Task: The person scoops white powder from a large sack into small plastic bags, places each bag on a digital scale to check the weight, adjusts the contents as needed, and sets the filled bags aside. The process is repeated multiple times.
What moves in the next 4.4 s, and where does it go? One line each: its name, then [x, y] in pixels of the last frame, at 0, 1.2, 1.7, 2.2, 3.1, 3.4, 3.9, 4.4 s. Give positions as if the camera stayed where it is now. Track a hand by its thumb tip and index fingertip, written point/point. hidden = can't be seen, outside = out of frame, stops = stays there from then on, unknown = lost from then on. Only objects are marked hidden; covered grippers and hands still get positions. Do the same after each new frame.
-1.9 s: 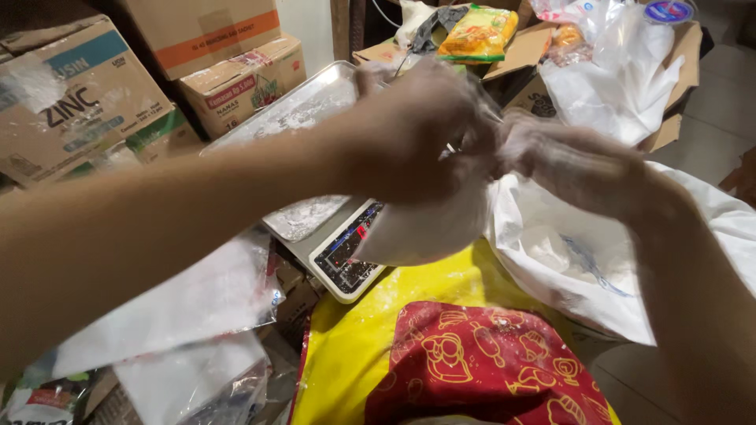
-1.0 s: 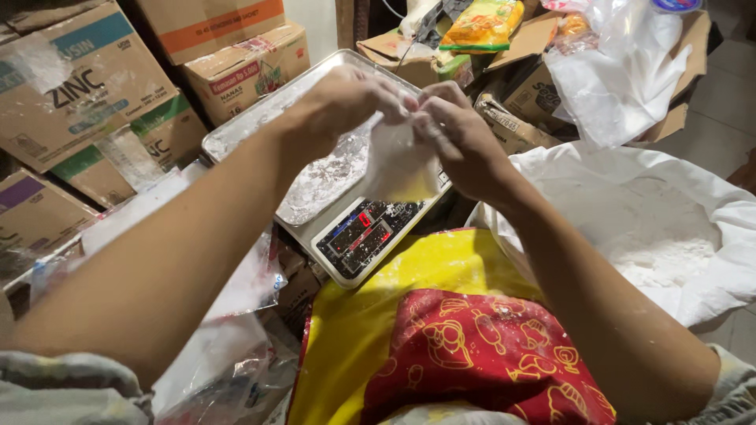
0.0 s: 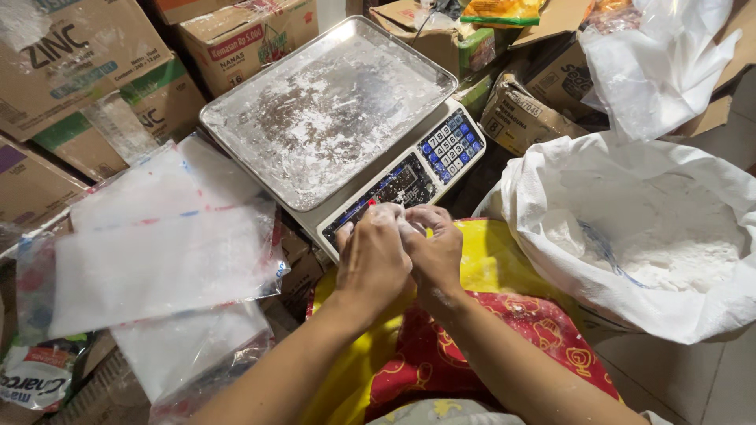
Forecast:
knotted plastic bag of white powder: [402, 289] [386, 268] [404, 278] [400, 266] [402, 253] [472, 251] [643, 276] outside
left hand: [395, 239]/[395, 212] [383, 225]/[367, 196] [407, 222]/[404, 190] [388, 225]/[394, 212] [402, 207]/[415, 206] [487, 174]/[501, 179] [693, 189]/[685, 190] outside
right hand: [400, 225]/[403, 218] [402, 244]/[401, 231] [405, 237]/[406, 231] [406, 202]/[404, 225] [437, 199]/[439, 190] [495, 269]/[485, 218] [688, 302]/[652, 262] outside/[684, 401]

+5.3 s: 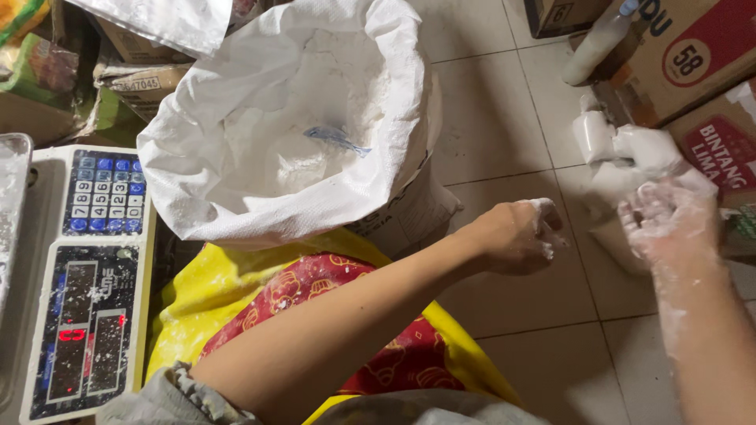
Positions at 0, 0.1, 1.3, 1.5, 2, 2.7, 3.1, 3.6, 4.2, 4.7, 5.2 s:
left hand: [548, 248]/[556, 228] [544, 249]/[547, 230] [411, 197]/[417, 184] [368, 207]/[377, 192] [189, 279]/[143, 250] [155, 276]/[95, 244] [167, 221]/[138, 193] [167, 243]/[139, 223] [180, 219]/[180, 193] [270, 121]/[263, 79] [283, 37]/[311, 32]
right hand: [677, 185]/[652, 174] [660, 190]/[645, 182] [562, 136]/[564, 131] [535, 130]/[547, 111] [215, 218]/[207, 202] [194, 189]/[181, 236] [217, 161]/[176, 197] [216, 178]/[174, 218] [220, 185]/[188, 211] [225, 83]/[158, 66] [312, 52]/[270, 37]

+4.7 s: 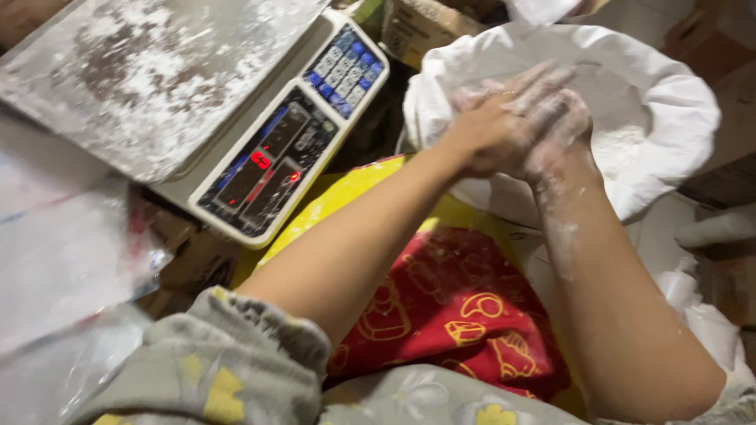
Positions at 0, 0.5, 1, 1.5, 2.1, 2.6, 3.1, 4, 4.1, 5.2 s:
left hand: [551, 115]/[568, 79] [595, 56]/[595, 64] [601, 60]/[607, 68] [553, 125]/[546, 138] [347, 176]/[346, 147] [152, 226]/[99, 221] [40, 251]/[39, 260] [25, 223]/[13, 215] [21, 222]/[15, 218] [76, 247]/[94, 226]
right hand: [539, 59]/[521, 10] [622, 88]/[589, 50] [587, 89]/[565, 72] [561, 112]/[566, 139] [384, 147]/[355, 129] [197, 230]/[164, 222] [106, 243]/[120, 237] [111, 227]/[125, 217] [106, 213]/[119, 186] [286, 71]/[283, 82]

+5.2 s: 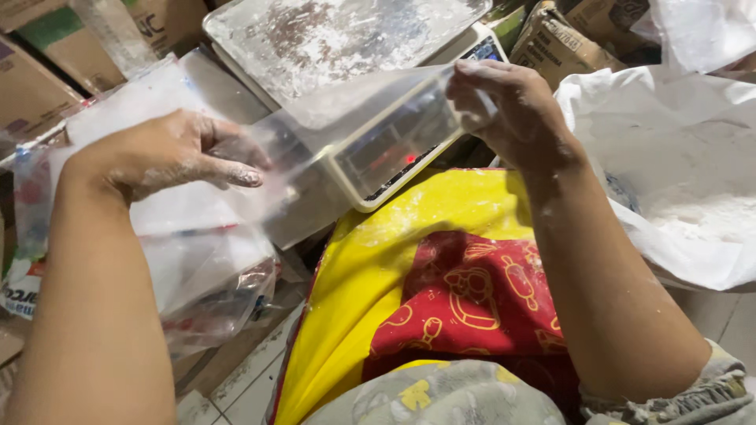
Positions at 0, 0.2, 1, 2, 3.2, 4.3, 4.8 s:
open clear plastic bag: [354, 136] [385, 132] [432, 125] [456, 141] [491, 128] [542, 125] [530, 129]
left hand: [254, 173]/[265, 161] [278, 146]/[288, 142] [432, 117]/[413, 125] [459, 139]/[435, 148] [452, 101]/[463, 106] [541, 119]/[554, 110] [522, 128]/[535, 109]
right hand: [465, 67]/[457, 77] [501, 79]/[501, 82] [415, 152]/[450, 135] [440, 165]/[438, 161] [532, 122]/[517, 109] [569, 182]/[573, 161] [578, 174]/[623, 155]

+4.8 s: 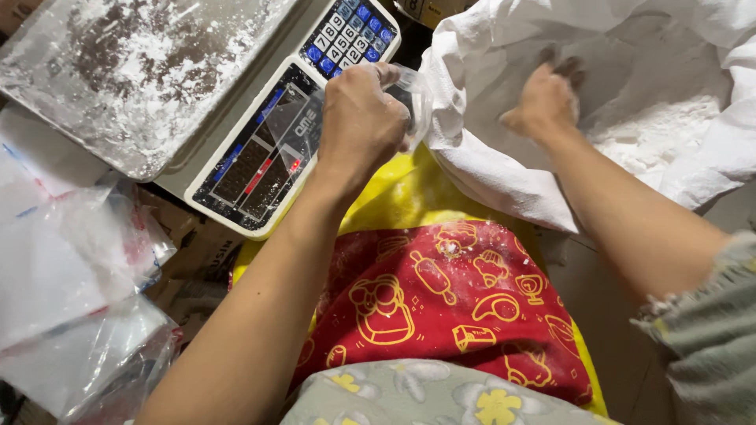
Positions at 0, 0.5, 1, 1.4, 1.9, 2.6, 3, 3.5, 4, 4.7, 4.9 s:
open clear plastic bag: [402, 104] [399, 115] [401, 117] [408, 111] [463, 85] [455, 31] [476, 47] [545, 123] [549, 126] [527, 119] [519, 129]
translucent white plastic scoop: [500, 138] [502, 139] [503, 139] [509, 128] [538, 114] outside [746, 29] outside outside [668, 67] hidden
left hand: [389, 107]/[402, 77] [382, 110]/[396, 77] [382, 110]/[404, 89] [380, 98]/[400, 75] [445, 57]/[469, 44] [586, 45]/[584, 49] [590, 58]/[598, 43] [591, 76]/[603, 49] [576, 87]/[573, 38] [518, 96]/[527, 54] [519, 102]/[530, 62]
right hand: [501, 117]/[543, 82] [508, 135]/[560, 69] [501, 129]/[505, 136] [528, 112]/[521, 116] [594, 87]/[579, 95] outside [656, 13]/outside [645, 21]/outside [640, 31]/outside [585, 66]/[635, 17] [557, 91]/[548, 103]

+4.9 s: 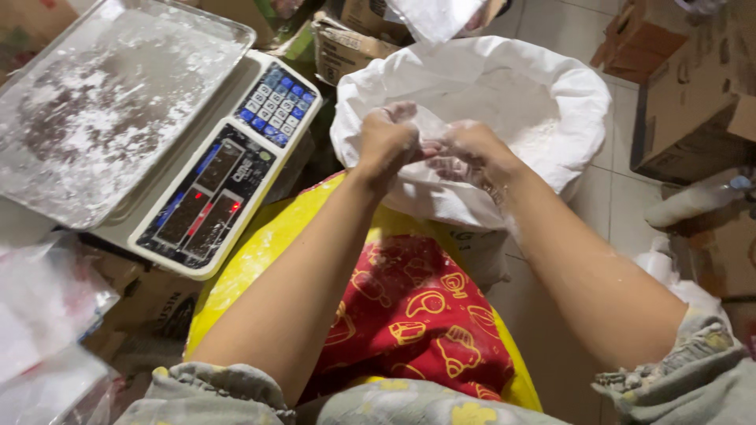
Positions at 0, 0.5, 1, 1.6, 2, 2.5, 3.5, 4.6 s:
open clear plastic bag: [419, 159] [430, 134] [384, 32] [113, 45] [100, 98] [74, 98] stops
left hand: [407, 136]/[413, 106] [394, 110]/[395, 115] outside outside outside outside [110, 137]/[142, 139] [427, 218]/[419, 189]
right hand: [442, 126]/[438, 136] [471, 90]/[471, 66] outside outside [55, 15]/outside [54, 56]/[98, 10] [231, 134]/[240, 110] [469, 166]/[467, 163]

